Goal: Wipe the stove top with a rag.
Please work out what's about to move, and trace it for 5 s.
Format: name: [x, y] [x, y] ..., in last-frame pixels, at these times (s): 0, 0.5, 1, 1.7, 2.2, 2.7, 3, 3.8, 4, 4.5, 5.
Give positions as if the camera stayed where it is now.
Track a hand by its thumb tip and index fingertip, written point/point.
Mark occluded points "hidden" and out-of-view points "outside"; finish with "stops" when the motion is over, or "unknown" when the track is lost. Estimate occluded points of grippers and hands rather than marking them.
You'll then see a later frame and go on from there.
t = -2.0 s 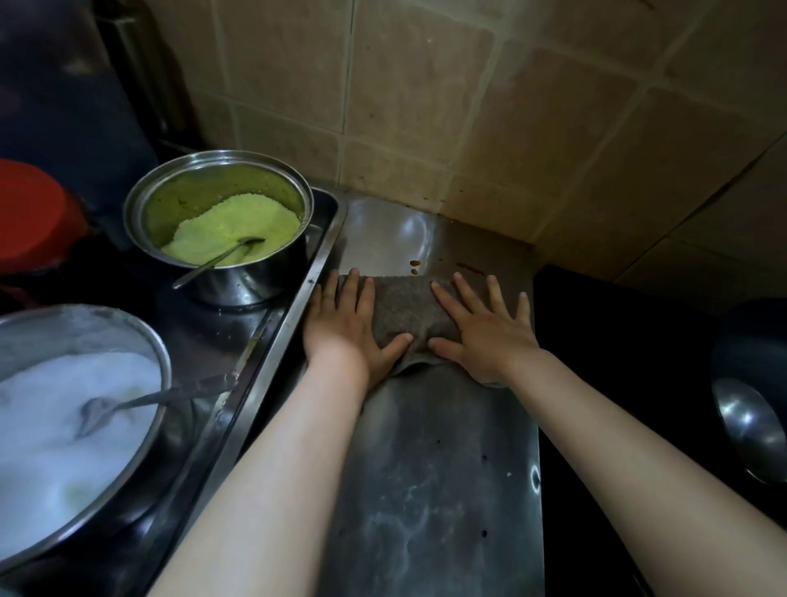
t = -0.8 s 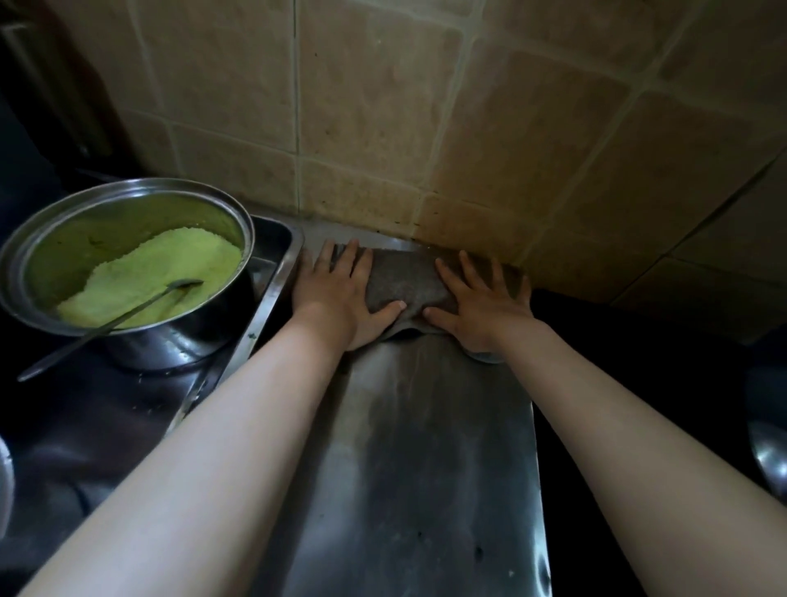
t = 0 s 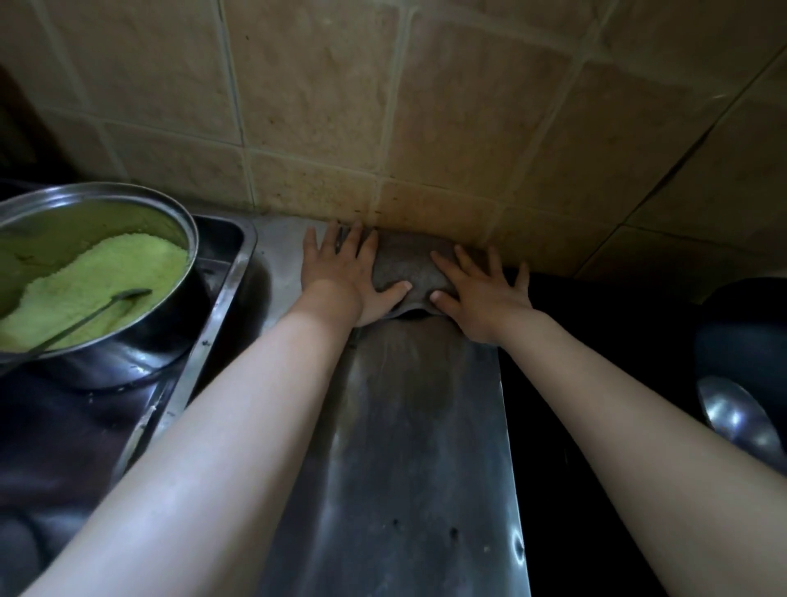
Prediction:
gray rag: [413, 273] [410, 304] [404, 360] [395, 464] outside outside outside outside stops
left hand: [410, 279]/[375, 224] [409, 312]/[376, 248] [395, 372]/[365, 293] [387, 480]/[357, 374] outside/[343, 493] outside outside outside outside outside unknown
right hand: [428, 289]/[433, 248] [423, 320]/[438, 272] [415, 389]/[438, 325] [407, 502]/[442, 413] outside/[446, 556] outside outside outside outside unknown

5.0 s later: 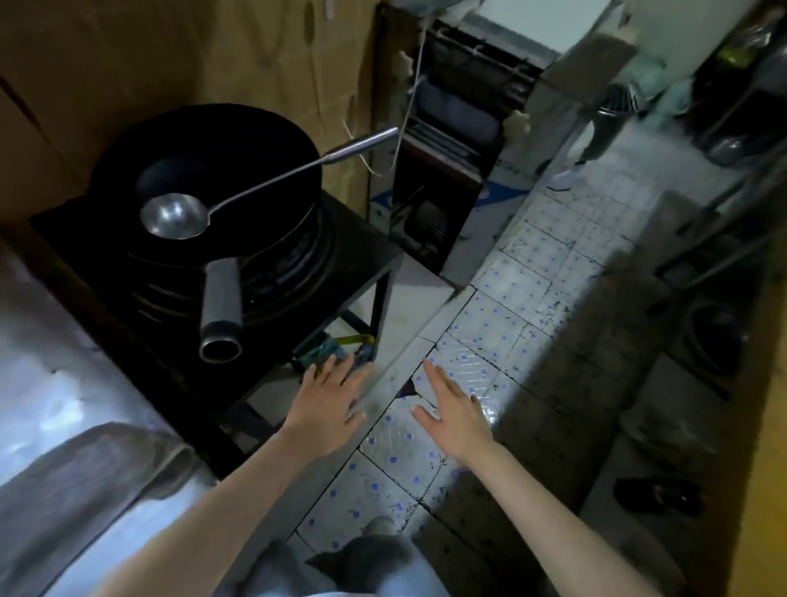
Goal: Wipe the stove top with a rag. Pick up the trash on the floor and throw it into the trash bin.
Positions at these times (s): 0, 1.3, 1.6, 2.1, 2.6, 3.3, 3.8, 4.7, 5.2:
pale green vegetable scrap: hidden hidden hidden hidden [553, 292] [530, 316] [517, 329] hidden hidden
left hand: [366, 404]/[368, 352] [556, 303]/[556, 283] [579, 282]/[574, 266] [581, 255]/[580, 244] [547, 297]/[546, 289] [524, 325]/[524, 322] [520, 327]/[519, 324] [506, 312]/[504, 315] [511, 320]/[510, 316]
right hand: [413, 403]/[427, 356] [609, 328]/[626, 322] [622, 310]/[637, 307] [607, 281]/[621, 281] [563, 318]/[571, 317] [542, 345]/[550, 344] [544, 349]/[548, 347] [546, 336]/[545, 338] [545, 340]/[544, 339]

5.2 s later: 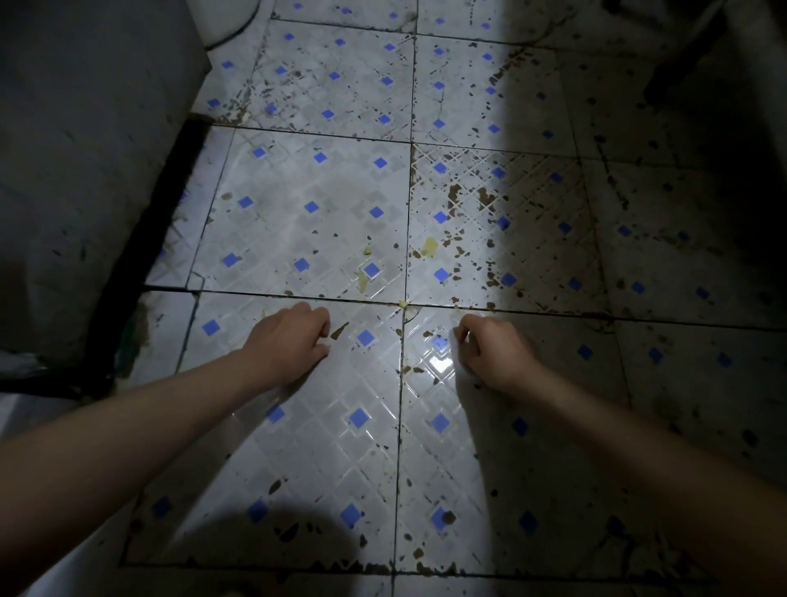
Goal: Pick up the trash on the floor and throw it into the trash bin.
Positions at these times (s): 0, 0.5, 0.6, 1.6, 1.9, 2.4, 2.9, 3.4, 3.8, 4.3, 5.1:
left hand: [331, 338]/[325, 325] [336, 344]/[326, 338] [337, 342]/[326, 337] [334, 319]/[327, 340] [289, 325]/[302, 337] [308, 367]/[298, 353] [305, 328]/[301, 341] [334, 307]/[344, 324] [349, 287]/[342, 304] [375, 275]/[356, 258] [351, 280]/[342, 295]
right hand: [461, 338]/[457, 333] [463, 346]/[462, 340] [465, 342]/[463, 340] [451, 339]/[450, 340] [446, 343]/[450, 342] [435, 351]/[447, 368] [448, 359]/[437, 370] [445, 326]/[424, 323] [410, 304]/[420, 312] [392, 307]/[406, 299] [419, 306]/[423, 316]

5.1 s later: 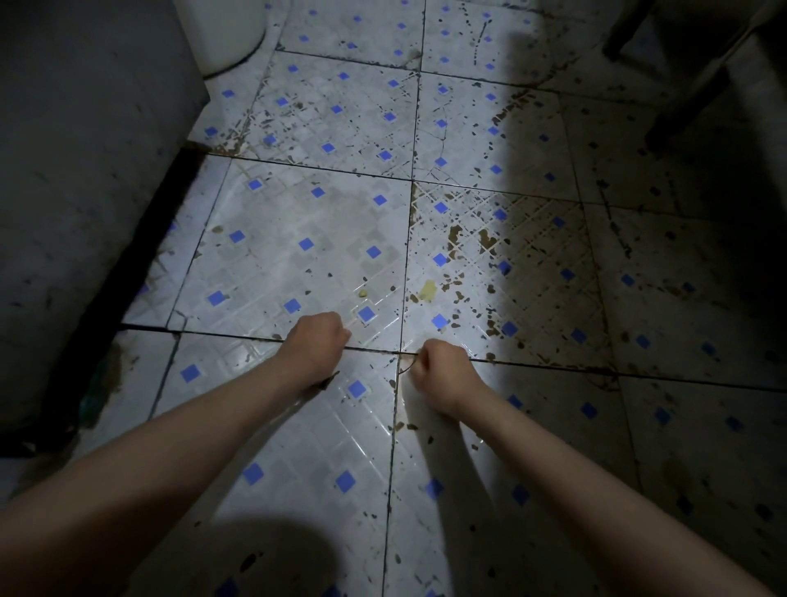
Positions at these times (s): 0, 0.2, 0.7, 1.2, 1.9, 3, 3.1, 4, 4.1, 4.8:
left hand: [344, 325]/[333, 341] [337, 327]/[341, 345] [345, 352]/[353, 362] [348, 367]/[353, 376] [378, 377]/[372, 383] [422, 374]/[414, 373] [410, 364]/[402, 364] [338, 331]/[336, 350] [344, 318]/[344, 334] [369, 286]/[357, 282]
right hand: [416, 356]/[419, 367] [431, 360]/[430, 367] [433, 386]/[439, 379] [441, 373]/[434, 377] [443, 393]/[449, 392] [463, 404]/[457, 412] [460, 404]/[458, 410] [460, 375]/[445, 381] [453, 365]/[440, 371] [422, 289]/[438, 282]

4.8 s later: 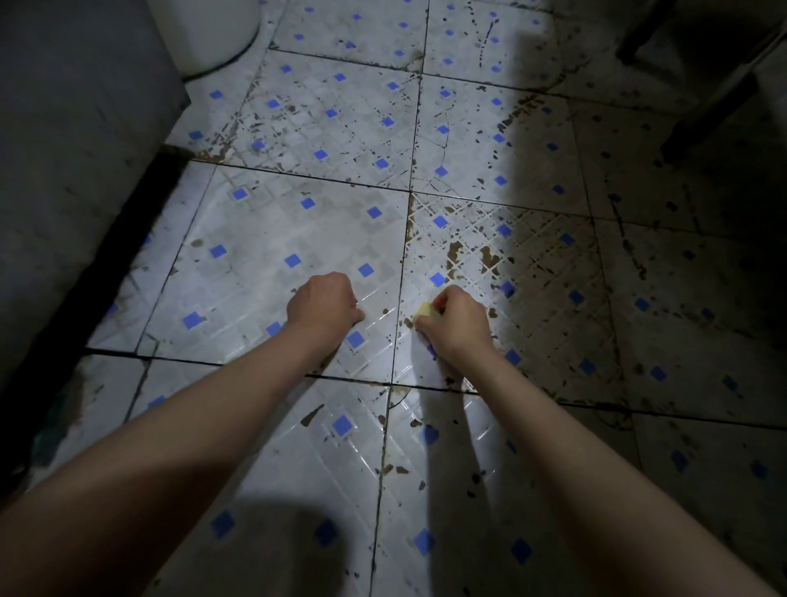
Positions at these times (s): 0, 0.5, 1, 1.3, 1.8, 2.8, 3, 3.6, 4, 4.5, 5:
left hand: [358, 308]/[346, 304] [355, 309]/[343, 311] [361, 348]/[358, 364] [353, 360]/[360, 365] [373, 371]/[375, 386] [378, 386]/[381, 407] [379, 390]/[381, 408] [396, 386]/[391, 389] [437, 356]/[426, 346] [438, 352]/[427, 357] [403, 366]/[395, 377]
right hand: [415, 313]/[434, 305] [404, 318]/[426, 320] [443, 338]/[451, 344] [451, 363]/[451, 374] [467, 382]/[474, 391] [476, 385]/[465, 398] [445, 396]/[461, 397] [452, 379]/[449, 385] [517, 361]/[511, 377] [521, 365]/[518, 379] [487, 392]/[488, 414]

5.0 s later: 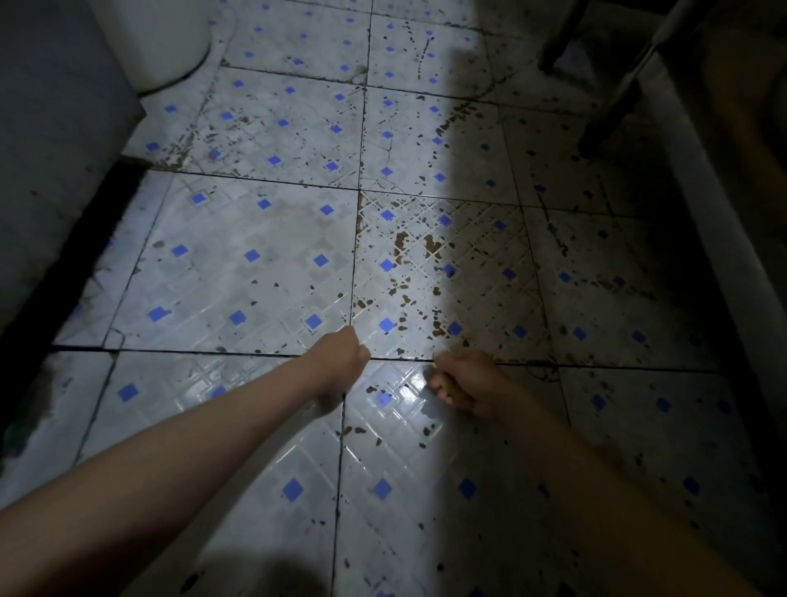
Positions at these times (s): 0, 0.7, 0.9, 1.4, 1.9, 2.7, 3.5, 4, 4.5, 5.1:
left hand: [358, 341]/[352, 351] [377, 367]/[364, 384] [379, 362]/[350, 369] [397, 347]/[364, 364] [389, 347]/[361, 369] [378, 374]/[352, 396] [353, 368]/[330, 381] [318, 397]/[247, 409] unknown
right hand: [432, 356]/[432, 372] [409, 389]/[410, 397] [407, 373]/[428, 381] [458, 338]/[461, 360] [470, 328]/[471, 325] [425, 369]/[429, 376] [387, 408]/[386, 414] [341, 452]/[342, 445] outside unknown

